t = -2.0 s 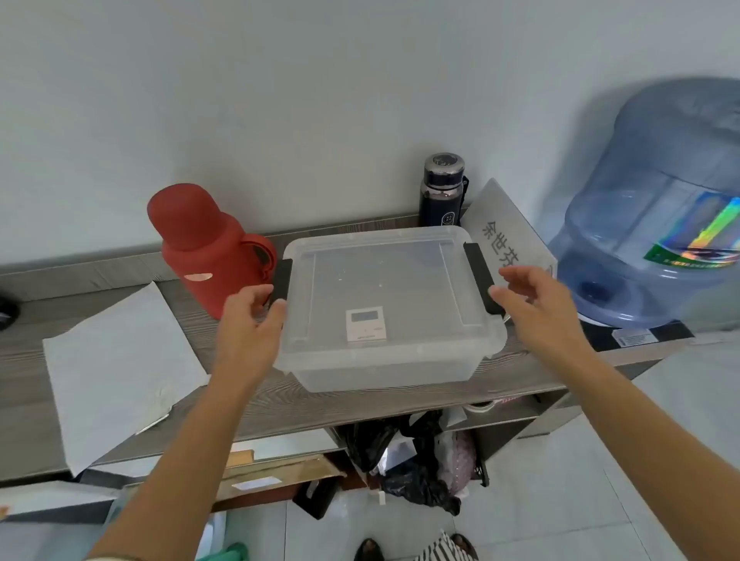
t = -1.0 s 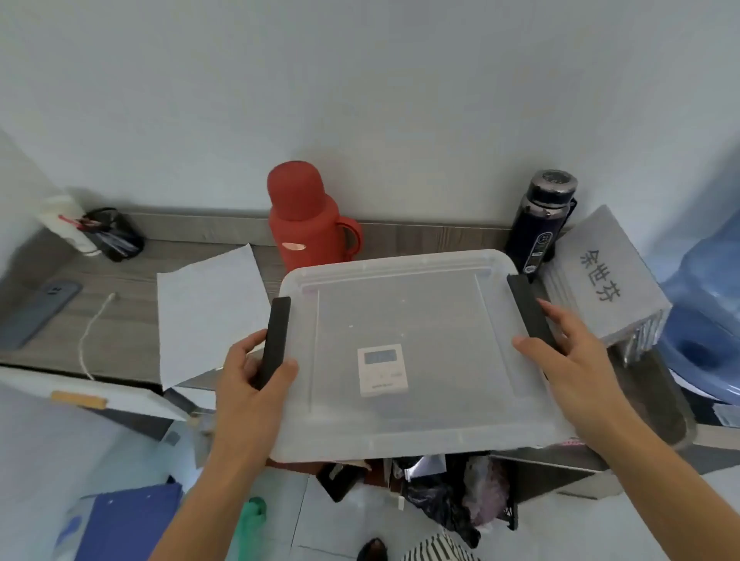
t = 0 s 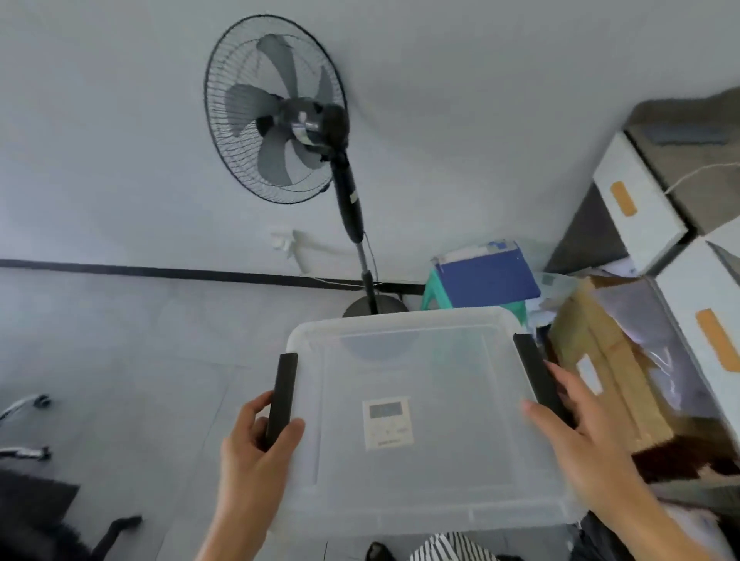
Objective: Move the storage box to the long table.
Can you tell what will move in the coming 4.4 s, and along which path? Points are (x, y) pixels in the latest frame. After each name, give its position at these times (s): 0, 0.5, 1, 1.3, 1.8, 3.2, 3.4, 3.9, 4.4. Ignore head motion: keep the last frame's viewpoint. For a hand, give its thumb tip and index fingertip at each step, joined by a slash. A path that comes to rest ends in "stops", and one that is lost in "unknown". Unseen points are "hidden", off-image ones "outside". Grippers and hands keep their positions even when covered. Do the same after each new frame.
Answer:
transparent storage box with black latches: (419, 422) (195, 402) (68, 314) (10, 300) outside outside outside outside outside
transparent plastic lid: (416, 416) (189, 399) (59, 310) (1, 296) outside outside outside outside outside
small white digital hygrometer: (387, 422) (182, 424) (56, 338) (2, 322) outside outside outside outside outside
left hand: (303, 422)/(293, 394) (78, 462)/(55, 448) outside outside outside outside outside outside outside
right hand: (522, 400)/(531, 360) (260, 346)/(257, 316) (104, 259)/(96, 238) (56, 253)/(46, 234) outside outside outside outside outside

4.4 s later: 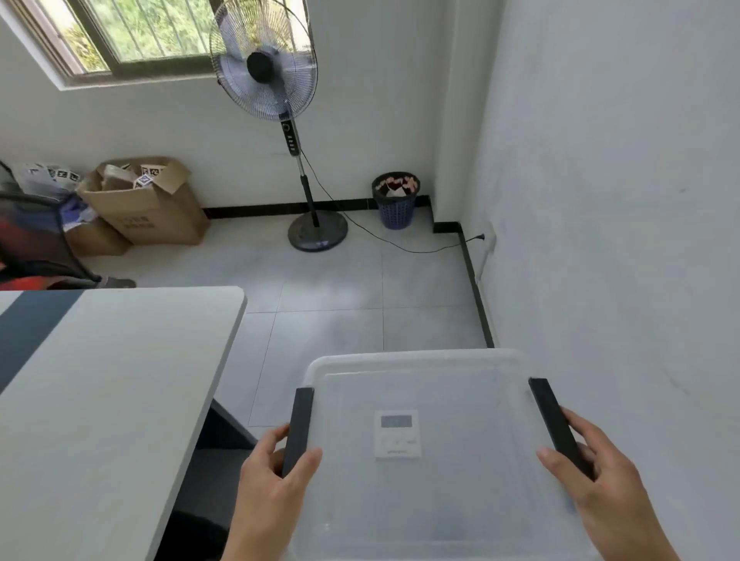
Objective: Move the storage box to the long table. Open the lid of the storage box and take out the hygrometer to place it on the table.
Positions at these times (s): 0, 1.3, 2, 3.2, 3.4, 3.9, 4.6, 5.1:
transparent storage box with black latches: (430, 453) (261, 178) (144, 213) (87, 311) (89, 314) (89, 314) (65, 273) (77, 297)
transparent plastic lid: (430, 453) (257, 167) (134, 197) (90, 314) (90, 314) (90, 315) (43, 296) (13, 417)
small white digital hygrometer: (398, 434) (245, 186) (128, 228) (96, 346) stops
left hand: (321, 452)/(307, 423) (215, 178)/(204, 176) (108, 212)/(99, 223) (113, 294)/(123, 315) (118, 297)/(126, 315) (126, 297)/(135, 322) (88, 288)/(99, 287) (115, 307)/(122, 297)
right hand: (534, 454)/(540, 410) (283, 139)/(276, 129) (141, 167)/(129, 167) (25, 293)/(13, 307) (26, 293)/(19, 306) (21, 291)/(14, 308) outside outside

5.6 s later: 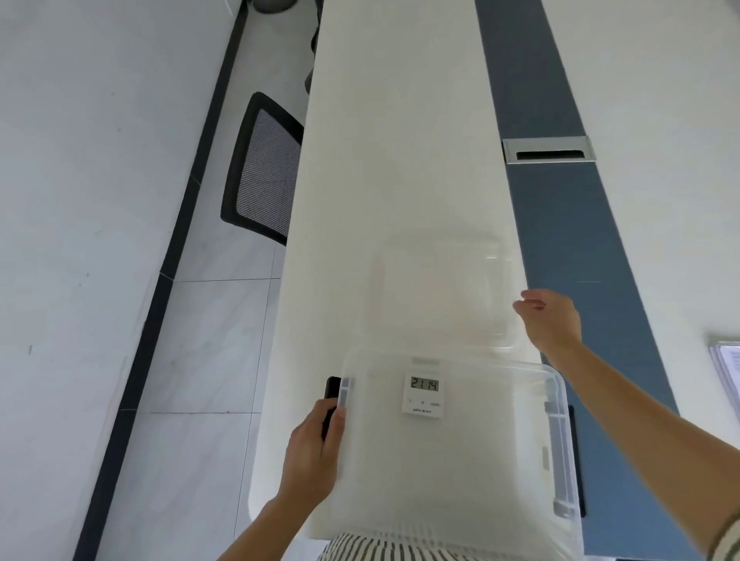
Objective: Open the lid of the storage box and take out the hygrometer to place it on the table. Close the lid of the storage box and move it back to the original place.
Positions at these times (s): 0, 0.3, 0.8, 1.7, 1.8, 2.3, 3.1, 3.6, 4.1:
small white digital hygrometer: (423, 394) (421, 396) (428, 396) (446, 474) (446, 479) (497, 485) (660, 345) (626, 293) (629, 295)
left hand: (341, 406)/(350, 419) (338, 408)/(347, 417) (338, 409)/(341, 408) (418, 522)/(427, 460) (413, 506)/(426, 469) (471, 488)/(472, 474) (536, 370)/(519, 356) (507, 379)/(486, 363) (408, 375)/(398, 354)
right hand: (518, 304)/(520, 296) (419, 408)/(415, 387) (417, 426)/(427, 401) (464, 551)/(452, 507) outside/(459, 510) outside/(530, 522) (709, 353)/(694, 350) (650, 291)/(646, 293) (555, 319)/(557, 324)

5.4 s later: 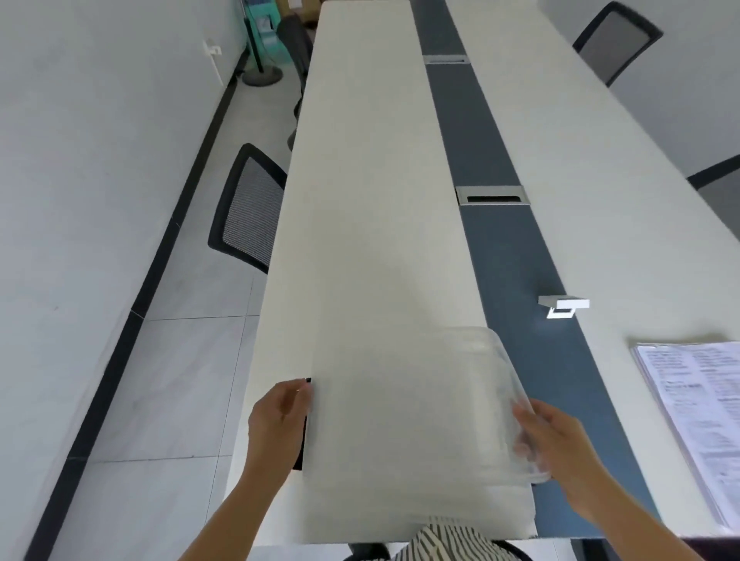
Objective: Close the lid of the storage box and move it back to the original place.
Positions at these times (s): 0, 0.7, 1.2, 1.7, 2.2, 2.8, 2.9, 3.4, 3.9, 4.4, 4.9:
transparent storage box with black latches: (416, 440) (414, 434) (415, 432) (409, 430) (376, 497) outside outside outside outside outside (76, 111)
transparent plastic lid: (416, 405) (414, 429) (416, 428) (410, 425) (377, 478) outside outside outside outside outside (95, 128)
left hand: (307, 386)/(314, 387) (322, 415)/(307, 394) (327, 412)/(321, 415) (322, 410)/(317, 409) (253, 507)/(236, 478) outside outside outside outside outside (11, 77)/(12, 74)
right hand: (517, 406)/(508, 417) (501, 447)/(521, 429) (495, 433)/(511, 445) (496, 426)/(517, 438) (475, 471)/(482, 429) outside outside outside outside outside/(1, 166) (106, 90)/(125, 85)

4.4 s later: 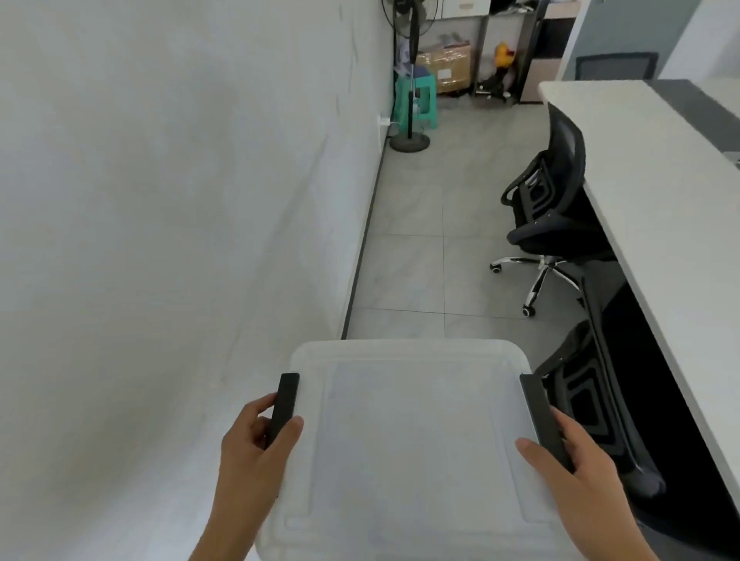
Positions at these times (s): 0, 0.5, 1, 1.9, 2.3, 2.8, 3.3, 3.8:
transparent storage box with black latches: (414, 451) (440, 231) (429, 130) (454, 49) (453, 34) (475, 14) outside outside
transparent plastic lid: (414, 448) (440, 230) (429, 129) (455, 49) (454, 34) (475, 14) outside outside
left hand: (299, 418)/(290, 394) (380, 207)/(372, 200) (384, 124)/(379, 120) (424, 43)/(420, 42) (428, 29)/(426, 29) (456, 8)/(456, 4) outside outside
right hand: (514, 444)/(523, 405) (501, 230)/(512, 221) (470, 124)/(475, 113) (484, 46)/(489, 46) (478, 33)/(483, 33) (497, 14)/(504, 15) outside outside

